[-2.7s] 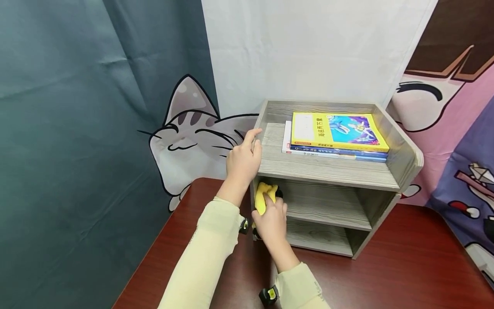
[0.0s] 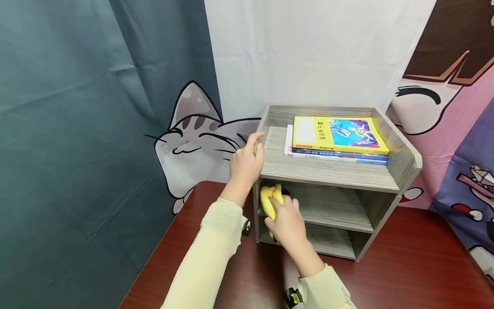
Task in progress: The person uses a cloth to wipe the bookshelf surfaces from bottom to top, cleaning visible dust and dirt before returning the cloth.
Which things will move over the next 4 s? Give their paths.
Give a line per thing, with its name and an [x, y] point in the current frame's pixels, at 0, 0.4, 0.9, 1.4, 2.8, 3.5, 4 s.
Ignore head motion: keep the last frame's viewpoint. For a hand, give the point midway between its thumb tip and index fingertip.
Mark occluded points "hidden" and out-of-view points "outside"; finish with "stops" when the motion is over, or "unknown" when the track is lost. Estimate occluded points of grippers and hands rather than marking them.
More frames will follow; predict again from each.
yellow cloth with black trim: [271, 199] [292, 201] [372, 148] [386, 135] [377, 161] [354, 160] [326, 158]
left hand: [262, 137] [261, 137] [263, 137] [259, 167] [259, 169] stops
right hand: [270, 210] [293, 211] [369, 161] [387, 152] [379, 178] [350, 177] [321, 175]

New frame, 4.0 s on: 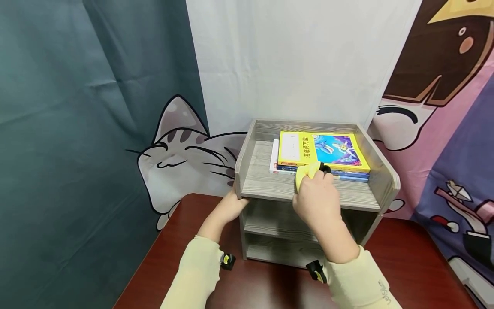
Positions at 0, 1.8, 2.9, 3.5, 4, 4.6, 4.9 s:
yellow cloth with black trim: [310, 174] [250, 177] [251, 181] [254, 171] [259, 156] [262, 147] [262, 142]
left hand: [245, 186] [249, 193] [248, 196] [249, 188] [246, 192] stops
right hand: [305, 192] [248, 165] [249, 176] [253, 162] [257, 148] [260, 137] [260, 131]

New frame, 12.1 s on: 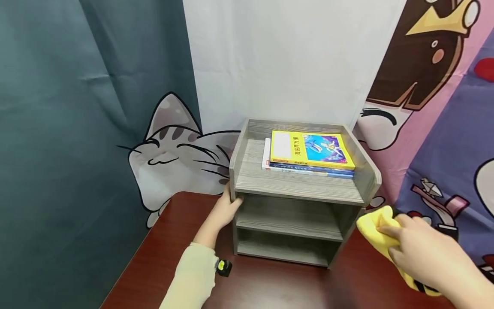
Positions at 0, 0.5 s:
yellow cloth with black trim: [386, 239] [368, 245]
left hand: [236, 189] [233, 202]
right hand: [386, 243] [370, 247]

